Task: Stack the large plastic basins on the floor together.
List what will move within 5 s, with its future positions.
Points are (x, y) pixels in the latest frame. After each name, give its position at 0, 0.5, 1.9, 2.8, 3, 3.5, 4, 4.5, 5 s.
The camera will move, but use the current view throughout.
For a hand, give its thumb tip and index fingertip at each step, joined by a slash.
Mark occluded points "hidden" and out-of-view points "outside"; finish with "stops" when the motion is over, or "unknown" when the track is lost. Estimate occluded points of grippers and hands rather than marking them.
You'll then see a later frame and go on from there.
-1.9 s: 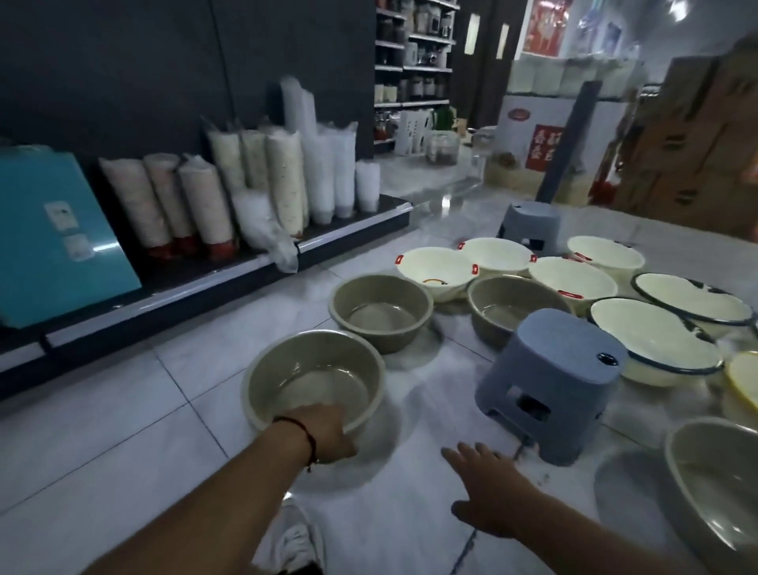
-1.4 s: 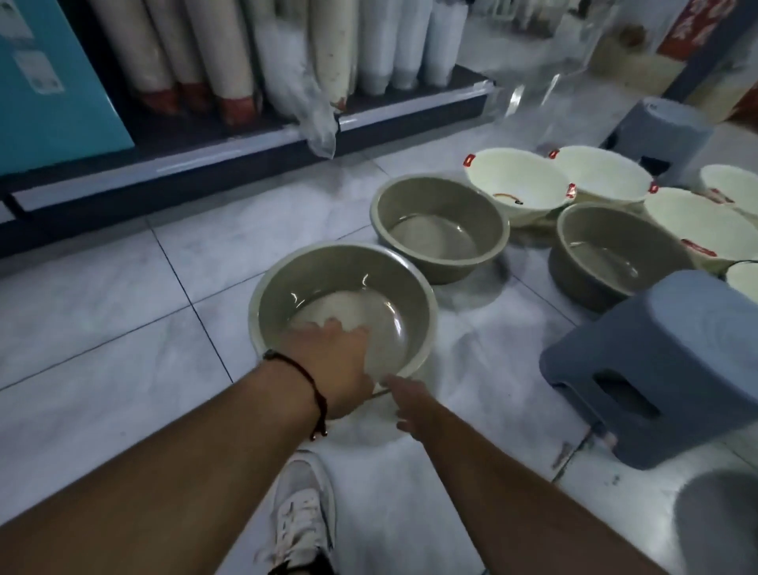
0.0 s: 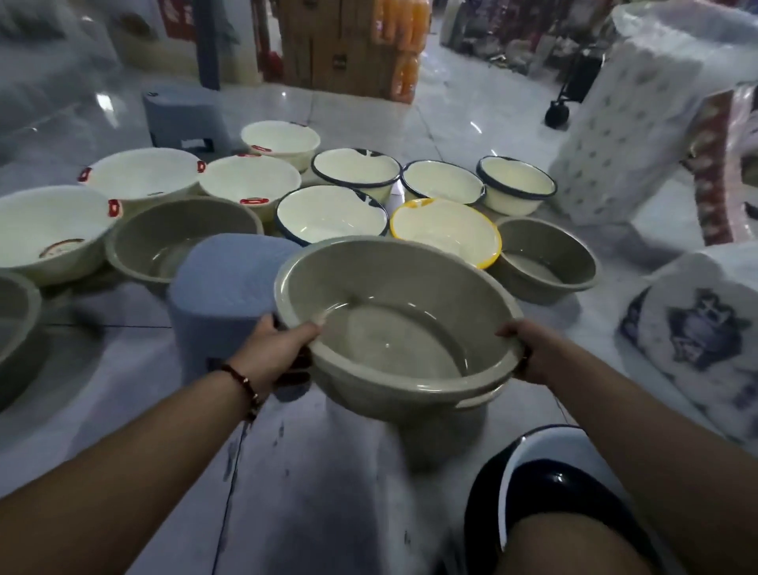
gray plastic basin: (397, 326) (433, 344) outside outside outside outside outside outside hidden
gray plastic basin: (180, 239) (180, 239) (180, 239) (180, 239) (180, 239) (180, 239) (177, 220) (80, 166) outside
left hand: (329, 321)/(311, 323) (379, 358)/(373, 361) unknown
right hand: (494, 340)/(491, 340) (495, 388)/(491, 383) outside outside/(4, 292) outside/(18, 304) (134, 238)/(147, 226) (223, 240)/(232, 249) (158, 194)/(178, 203) outside

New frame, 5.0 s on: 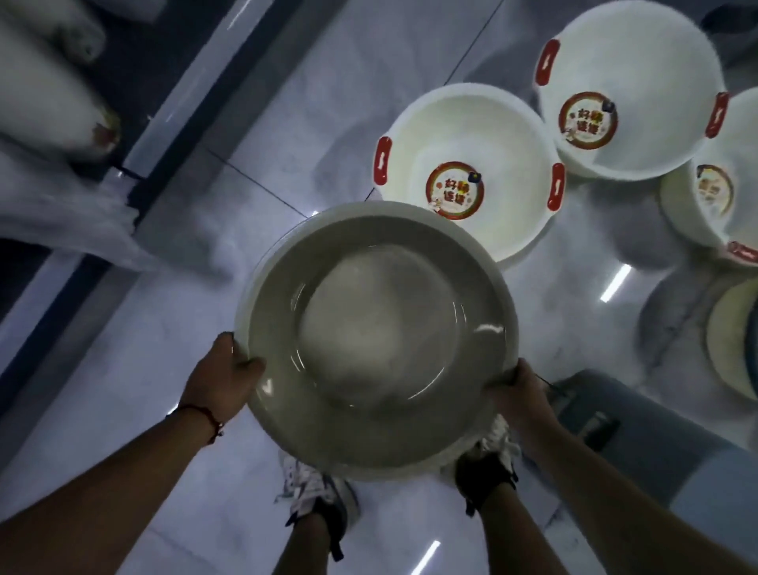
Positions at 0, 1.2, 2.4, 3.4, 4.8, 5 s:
cream basin with navy rim: (737, 338) (737, 338) (737, 338) (752, 330) outside outside

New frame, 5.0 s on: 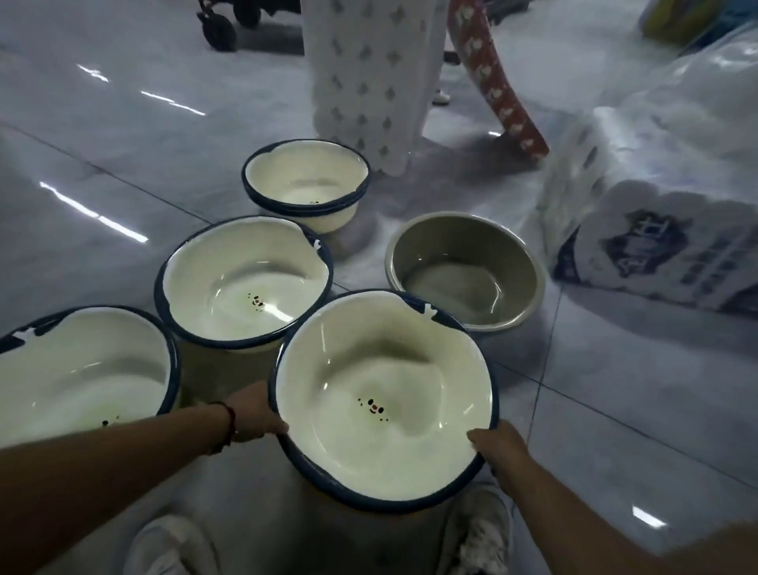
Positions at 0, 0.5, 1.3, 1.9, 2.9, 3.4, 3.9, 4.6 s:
cream basin with navy rim: (384, 398) (384, 403) (103, 363) (42, 427) (33, 442) stops
cream basin with yellow rim: hidden hidden hidden (147, 504) (166, 477) (174, 466) stops
cream basin with navy rim: (244, 282) (244, 282) (244, 282) (244, 282) (253, 288) (292, 315) (176, 295) (66, 432)
left hand: (286, 429)/(285, 410) (287, 423)/(273, 419) outside outside (185, 406)/(187, 355) (191, 393)/(182, 344) outside outside
right hand: (470, 435)/(470, 426) (455, 463)/(454, 456) (228, 368)/(230, 363) (138, 389)/(155, 385) (262, 338)/(277, 343) (323, 353)/(322, 352) (245, 330)/(244, 328) (128, 436)/(158, 418)

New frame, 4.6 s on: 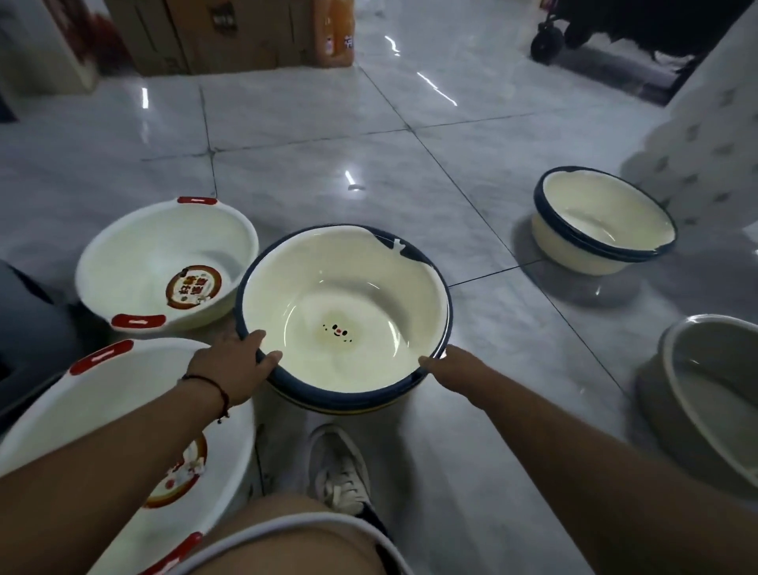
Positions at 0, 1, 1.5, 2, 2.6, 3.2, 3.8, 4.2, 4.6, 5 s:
cream basin with navy rim: (343, 314) (344, 338) (344, 348) (344, 348) (344, 348) (344, 348) (344, 348) hidden hidden hidden
nested pair of navy-rimmed cream basins: (602, 219) (602, 219) (598, 241) (581, 279) (520, 241) (402, 268) (348, 307) (334, 306) (340, 282) (340, 282)
left hand: (277, 352)/(261, 338) (586, 257)/(592, 231) (553, 262)/(549, 239) (576, 258)/(559, 266) (499, 236)/(460, 249) (316, 285)/(297, 274) (280, 331)/(258, 326) (293, 345)/(254, 339) (623, 381)/(623, 320) outside
right hand: (423, 357)/(435, 355) (612, 267)/(629, 238) (605, 259)/(605, 270) (634, 321)/(638, 323) (705, 306)/(716, 295) (506, 312)/(516, 295) (420, 335)/(437, 328) (431, 348)/(443, 333) (631, 409)/(651, 377) outside

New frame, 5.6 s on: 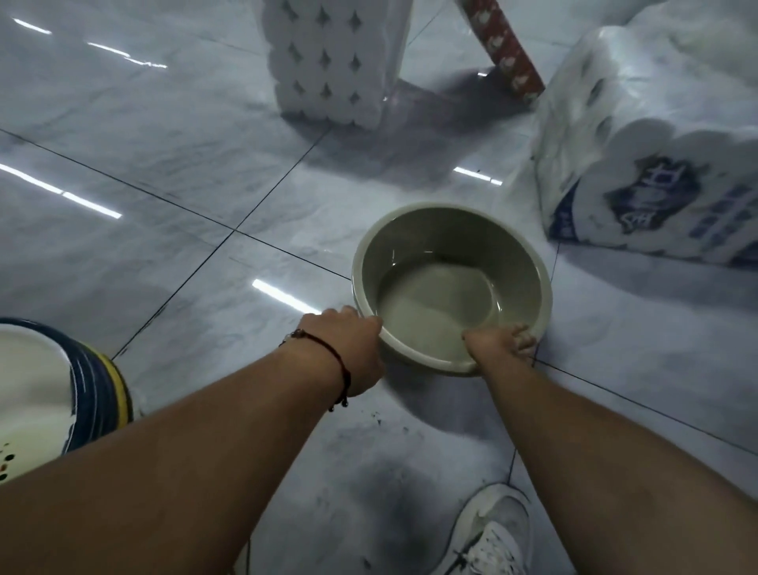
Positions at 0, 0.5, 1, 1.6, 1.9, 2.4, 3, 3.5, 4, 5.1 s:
gray plastic basin: (451, 288) (446, 287) (679, 366) outside outside hidden hidden hidden hidden hidden
left hand: (382, 352)/(376, 318) (368, 356)/(361, 317) (593, 311)/(545, 319) outside unknown
right hand: (475, 334)/(527, 325) (466, 317)/(470, 325) outside unknown

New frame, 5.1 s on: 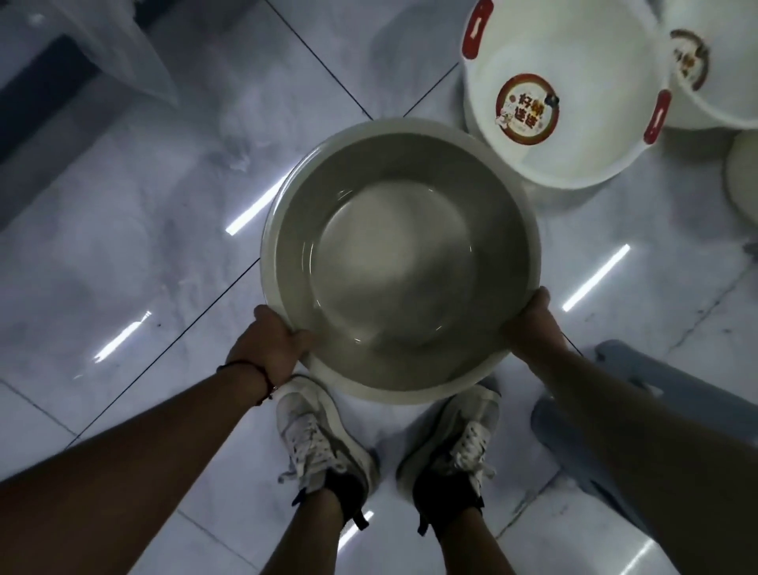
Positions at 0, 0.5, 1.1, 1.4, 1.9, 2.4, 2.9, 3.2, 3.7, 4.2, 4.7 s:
white basin with red handles: (565, 89) (565, 89) (565, 89) (565, 89) (565, 89) (598, 36) outside outside outside stops
left hand: (311, 334)/(278, 325) (523, 198)/(536, 29) (751, 117)/(722, 44) (678, 118)/(654, 70) (507, 112)/(484, 82) (538, 3)/outside outside outside outside outside outside
right hand: (498, 303)/(526, 290) outside outside outside (652, 132)/(659, 122) (673, 101)/(667, 111) outside outside outside outside outside

